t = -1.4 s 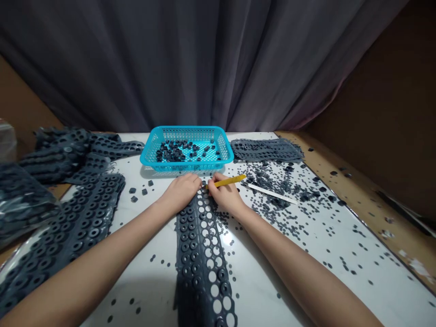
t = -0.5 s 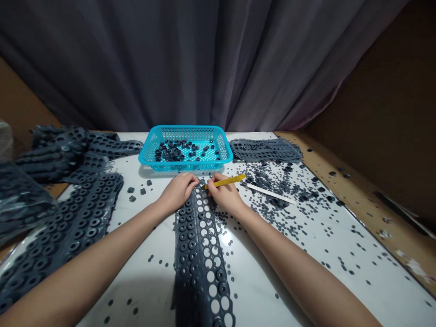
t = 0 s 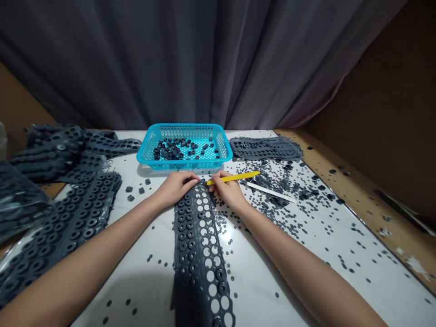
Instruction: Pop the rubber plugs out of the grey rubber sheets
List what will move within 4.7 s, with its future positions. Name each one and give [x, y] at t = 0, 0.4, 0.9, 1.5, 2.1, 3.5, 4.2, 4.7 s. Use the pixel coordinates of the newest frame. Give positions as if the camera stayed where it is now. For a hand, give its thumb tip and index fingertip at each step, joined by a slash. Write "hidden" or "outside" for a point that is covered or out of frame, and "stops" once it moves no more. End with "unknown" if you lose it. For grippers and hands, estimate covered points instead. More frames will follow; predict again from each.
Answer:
yellow craft knife: [233, 178] [235, 179] [235, 180] [234, 181] [232, 182] [219, 179] [218, 180] [220, 183]
left hand: [198, 180]/[200, 182] [196, 183]/[200, 182] [192, 185]/[196, 182] [171, 150]/[156, 127] [169, 169]/[172, 164] [185, 185]/[186, 189] [185, 179]/[188, 181] [186, 176]/[191, 174]
right hand: [212, 175]/[216, 183] [213, 173]/[217, 182] [212, 174]/[216, 182] [211, 175]/[214, 184] [203, 182]/[204, 181] [197, 184]/[202, 185] stops

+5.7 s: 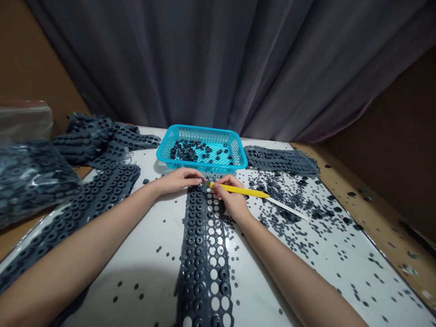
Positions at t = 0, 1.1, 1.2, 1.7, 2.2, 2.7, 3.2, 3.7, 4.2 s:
yellow craft knife: [239, 190] [239, 190] [242, 190] [242, 189] [241, 189] [239, 189] [238, 189] [263, 176] [344, 160]
turquoise plastic basket: [202, 150] [202, 150] [202, 150] [202, 150] [202, 150] [202, 150] [205, 150] [209, 146] [251, 152]
small grey rubber plug: [204, 181] [205, 181] [202, 180] [196, 159] hidden hidden hidden hidden hidden
left hand: [202, 181]/[206, 182] [202, 181]/[203, 179] [202, 179]/[203, 178] [196, 157]/[196, 159] [184, 146]/[178, 138] [182, 145]/[176, 139] [176, 147]/[176, 144] [168, 152]/[171, 138] [182, 147]/[186, 122]
right hand: [214, 183]/[217, 186] [215, 181]/[219, 183] [218, 179]/[222, 182] [219, 178]/[221, 182] [217, 179]/[220, 183] [216, 179]/[219, 183] [215, 180]/[218, 185] [255, 158]/[261, 161] [309, 144]/[297, 142]

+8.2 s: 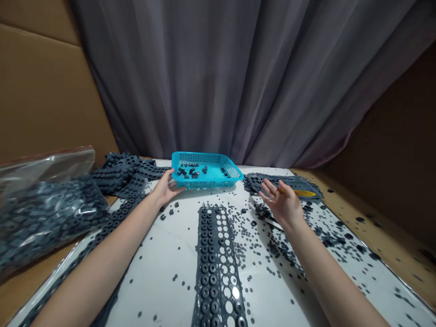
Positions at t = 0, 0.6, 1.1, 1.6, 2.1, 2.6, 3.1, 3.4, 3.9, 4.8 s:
yellow craft knife: [295, 193] [260, 206] [240, 213] [233, 208] [239, 212] stops
left hand: [175, 171]/[177, 173] [187, 181]/[178, 170] [209, 215]/[212, 213] [211, 219]/[215, 216] [210, 218]/[215, 215] [210, 218]/[215, 216] [211, 217]/[211, 218] [211, 218]/[212, 216] [211, 215]/[209, 218] [209, 212]/[210, 215]
right hand: [277, 181]/[277, 186] [241, 199]/[232, 200] [225, 212]/[221, 215] stops

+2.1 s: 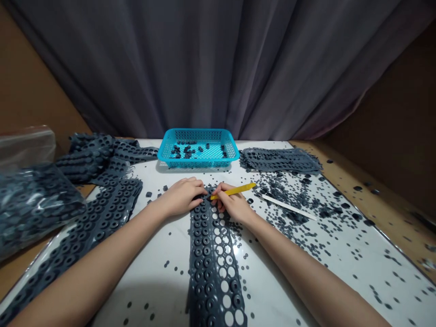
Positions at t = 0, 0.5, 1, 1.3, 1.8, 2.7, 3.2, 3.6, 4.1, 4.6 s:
small grey rubber plug: hidden hidden hidden hidden hidden hidden hidden [202, 183] [200, 180] [194, 193]
left hand: [203, 199]/[208, 196] [203, 200]/[208, 196] [204, 198]/[203, 199] [203, 199]/[205, 197] [204, 196]/[202, 199] [201, 193]/[203, 196] [201, 185]/[201, 186] [203, 182]/[206, 181] [198, 178]/[204, 180] [201, 198]/[204, 198]

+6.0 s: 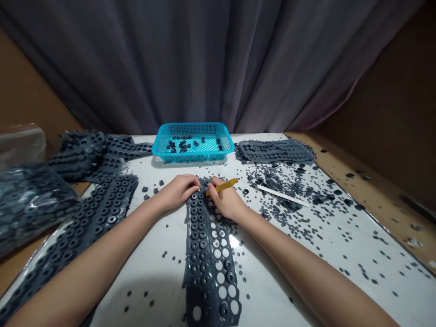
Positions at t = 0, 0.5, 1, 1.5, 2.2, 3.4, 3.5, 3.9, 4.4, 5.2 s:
small grey rubber plug: hidden hidden hidden hidden hidden [196, 176] [196, 175] [180, 144] hidden hidden
left hand: [199, 187]/[199, 190] [196, 175]/[195, 178] [194, 172]/[191, 179] [204, 197]/[205, 196] [202, 195]/[203, 201] [195, 169]/[201, 176] [193, 166]/[201, 174] [180, 139]/[183, 141] [192, 142]/[192, 141] [202, 204]/[207, 200]

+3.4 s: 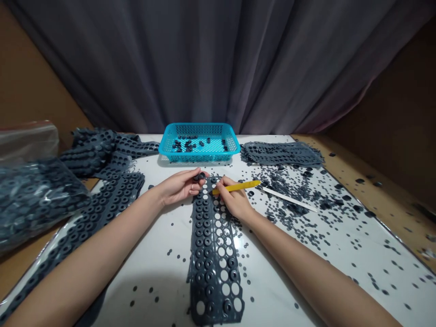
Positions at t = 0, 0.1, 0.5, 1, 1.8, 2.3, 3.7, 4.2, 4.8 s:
small grey rubber plug: [202, 176] [202, 175] [187, 144] hidden hidden hidden hidden hidden hidden
left hand: [201, 169]/[207, 176] [199, 166]/[207, 174] [186, 138]/[190, 141] [199, 142]/[199, 141] [207, 204]/[211, 200] [206, 204]/[210, 200] [202, 194]/[202, 196] [200, 185]/[201, 186] [200, 187]/[204, 187]

